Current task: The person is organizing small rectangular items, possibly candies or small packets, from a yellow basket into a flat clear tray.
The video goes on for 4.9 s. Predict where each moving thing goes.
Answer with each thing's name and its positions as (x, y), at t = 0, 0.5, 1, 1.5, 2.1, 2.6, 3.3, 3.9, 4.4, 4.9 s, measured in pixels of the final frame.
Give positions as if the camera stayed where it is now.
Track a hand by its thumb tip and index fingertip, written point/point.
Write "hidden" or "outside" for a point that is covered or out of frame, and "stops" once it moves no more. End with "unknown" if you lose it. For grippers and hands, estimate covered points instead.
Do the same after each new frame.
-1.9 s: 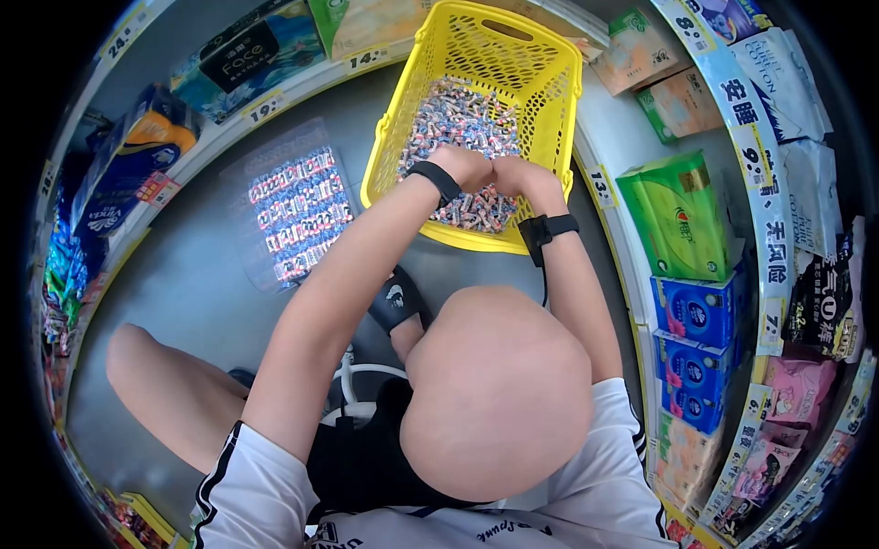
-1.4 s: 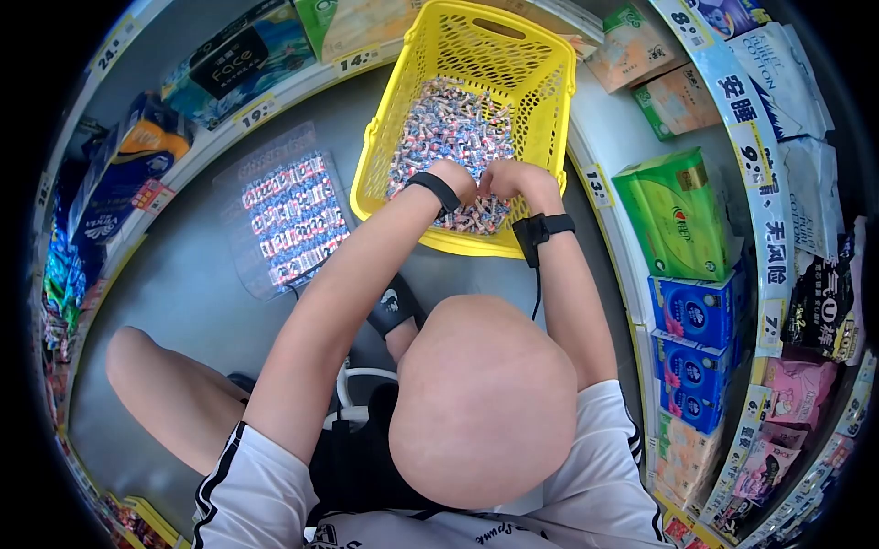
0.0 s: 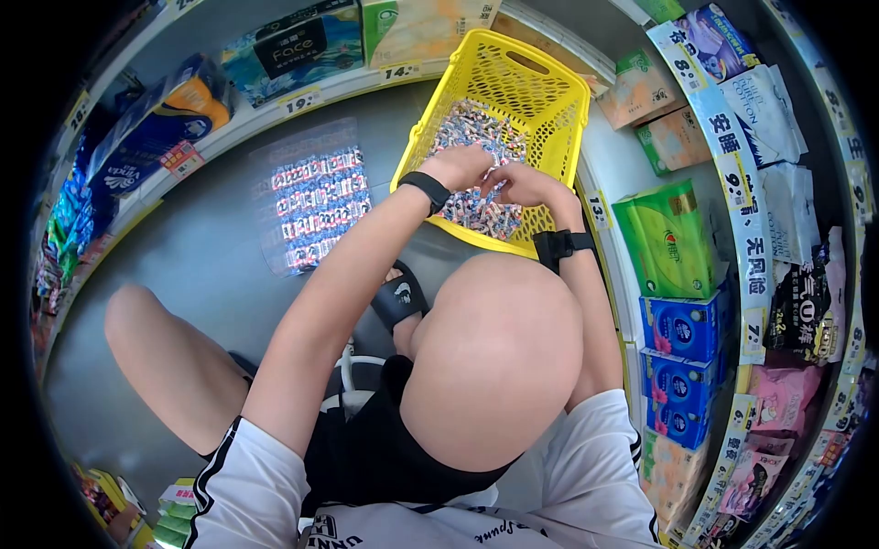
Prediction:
blue-and-white wrapped candy: (492, 187) (440, 152) (347, 178) (278, 198) (286, 189) (317, 181) (316, 168) stops
left hand: (476, 177)/(477, 174) (422, 164)/(420, 155) (337, 183)/(329, 173) (272, 207)/(268, 195) (281, 201)/(276, 194) (317, 201)/(309, 195) (312, 202)/(307, 169) (321, 200)/(309, 174) (325, 204)/(305, 182) (319, 212)/(306, 189)
right hand: (501, 199)/(484, 192) (447, 164)/(440, 150) (355, 177)/(351, 166) (285, 196)/(277, 188) (288, 186)/(289, 172) (317, 176)/(319, 166) (322, 160)/(322, 154) (326, 164)/(329, 160) (325, 167)/(325, 164) (332, 180)/(318, 170)

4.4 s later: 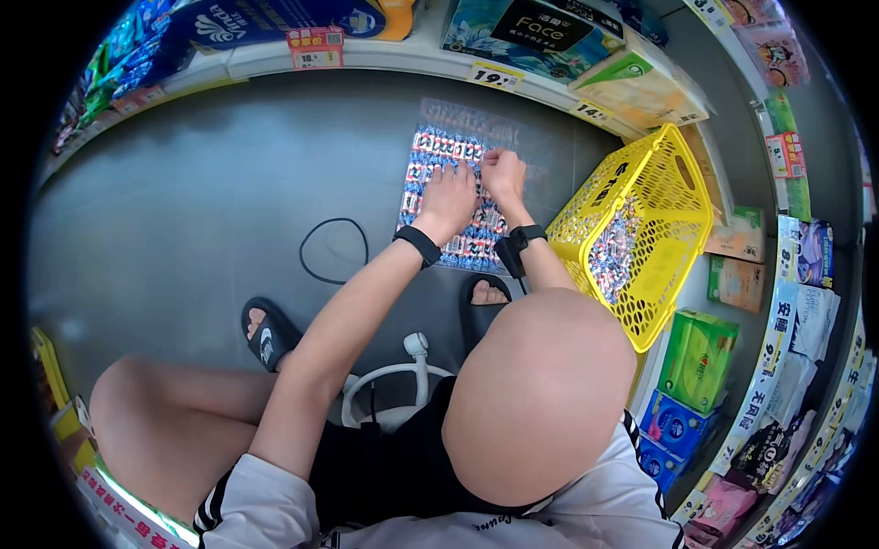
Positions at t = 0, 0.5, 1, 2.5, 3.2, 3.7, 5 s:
left hand: (476, 198)/(465, 163) (464, 203)/(460, 169) (467, 188)/(471, 159) (461, 185)/(468, 158) (547, 223)/(540, 211) (619, 263)/(615, 255) (597, 278)/(597, 280)
right hand: (489, 158)/(487, 154) (487, 174)/(474, 154) (476, 166)/(471, 150) (482, 167)/(475, 144) (560, 197)/(553, 187) (630, 268)/(626, 251) (616, 300)/(614, 297)

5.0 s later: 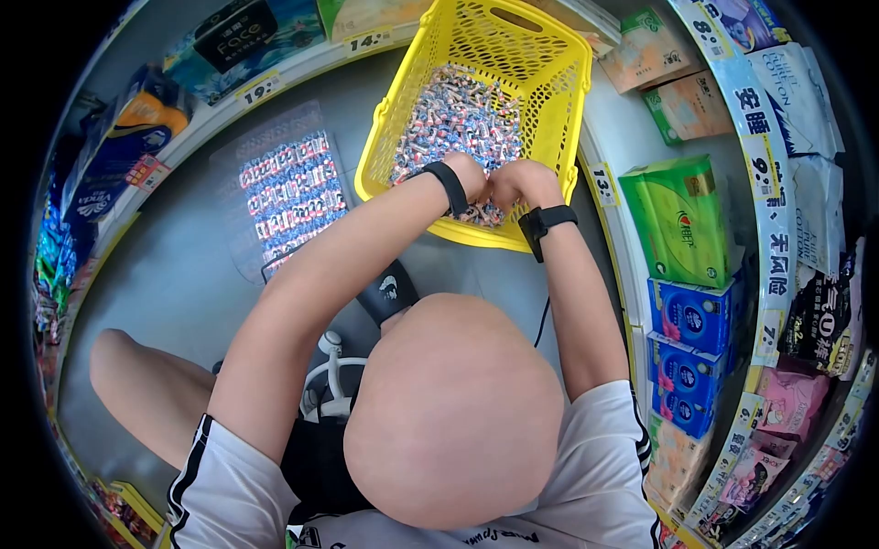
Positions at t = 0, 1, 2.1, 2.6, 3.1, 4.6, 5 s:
blue-and-white wrapped candy: hidden (450, 162) (272, 189) (252, 208) (258, 206) (289, 156) (287, 155)
left hand: (464, 191)/(471, 192) (417, 174)/(423, 171) (262, 190)/(258, 176) (246, 213)/(248, 204) (251, 214)/(253, 208) (287, 185)/(282, 162) (285, 186)/(280, 162)
right hand: (505, 202)/(504, 199) (457, 173)/(453, 167) (286, 183)/(281, 174) (257, 202)/(251, 195) (264, 197)/(265, 187) (292, 149)/(294, 145) (292, 147)/(294, 143)

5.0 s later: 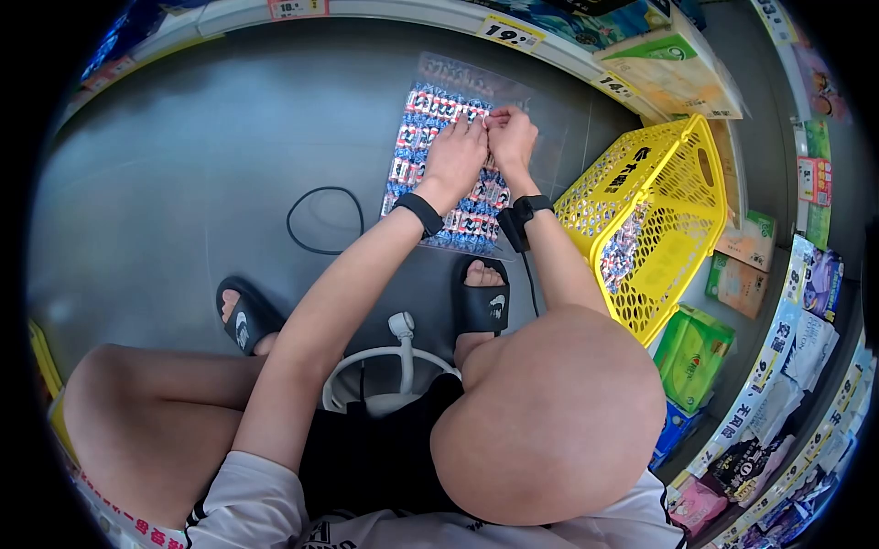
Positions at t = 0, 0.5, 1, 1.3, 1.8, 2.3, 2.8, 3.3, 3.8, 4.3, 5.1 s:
blue-and-white wrapped candy: (486, 119) (489, 124) (498, 136) (511, 155) hidden hidden hidden hidden hidden hidden hidden
left hand: (467, 150)/(479, 122) (469, 158)/(482, 125) (476, 176)/(479, 163) (482, 189)/(488, 177) (585, 248)/(593, 241) (638, 261)/(650, 263) (629, 256)/(625, 254) (603, 241)/(599, 237) (606, 250)/(605, 241) (607, 255)/(613, 258) (622, 267)/(622, 261)
right hand: (492, 114)/(494, 111) (496, 120)/(499, 116) (508, 144)/(505, 134) (519, 179)/(513, 162) (616, 241)/(609, 231) (641, 261)/(635, 249) (624, 266)/(618, 251) (613, 261)/(604, 246) (624, 259)/(611, 246) (632, 261)/(629, 255) (638, 266)/(639, 258)

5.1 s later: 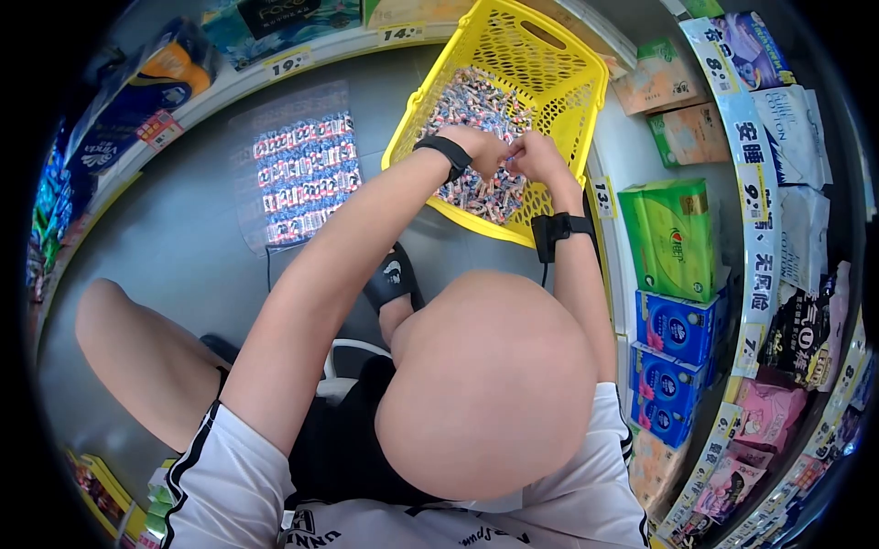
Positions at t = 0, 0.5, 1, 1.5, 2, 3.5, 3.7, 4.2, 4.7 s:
blue-and-white wrapped candy: (514, 156) (490, 145) (415, 134) (318, 140) (275, 156) (282, 160) (289, 157) (307, 140) (318, 125)
left hand: (485, 173)/(487, 168) (461, 141)/(469, 127) (393, 132)/(393, 123) (311, 146)/(303, 140) (271, 163)/(265, 157) (277, 169)/(273, 168) (287, 162)/(285, 164) (306, 146)/(305, 138) (321, 150)/(321, 144)
right hand: (510, 164)/(510, 155) (497, 148)/(494, 137) (429, 137)/(430, 125) (327, 132)/(325, 125) (284, 144)/(280, 140) (287, 148)/(305, 141) (285, 154)/(300, 157) (307, 138)/(313, 127) (316, 128)/(319, 119)

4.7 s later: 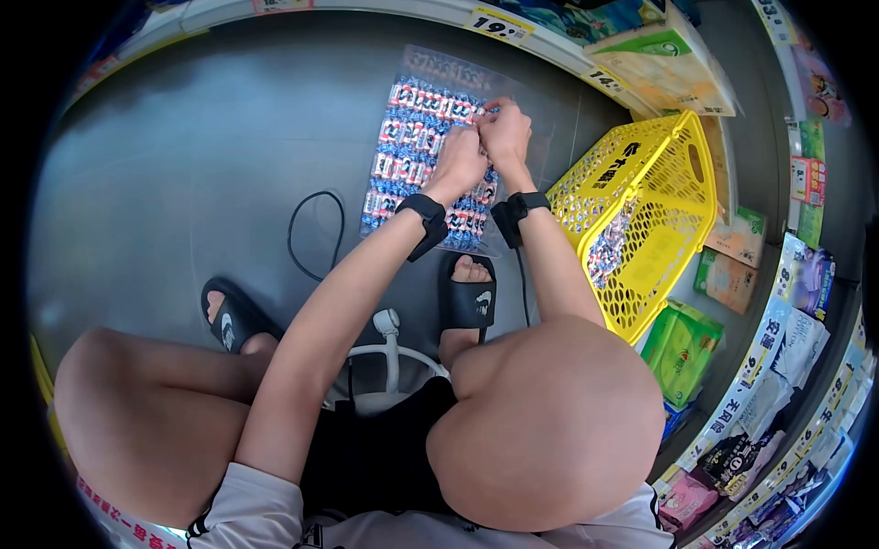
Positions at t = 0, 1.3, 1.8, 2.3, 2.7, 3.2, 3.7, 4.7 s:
yellow plastic basket: (632, 222) (651, 237) (641, 254) (632, 267) (646, 286) (631, 254) stops
left hand: (480, 146)/(478, 137) (515, 220)/(528, 214) (534, 243)/(542, 226) (547, 253)/(556, 235) (608, 272)/(612, 272) (621, 262)/(616, 259) (605, 251)/(600, 244) (601, 254)/(597, 247)
right hand: (480, 115)/(487, 106) (589, 227)/(625, 215) (574, 311)/(601, 284) (567, 353)/(590, 327) (590, 357)/(598, 340) (629, 279)/(623, 265) (589, 260)/(588, 239) (612, 260)/(611, 250)

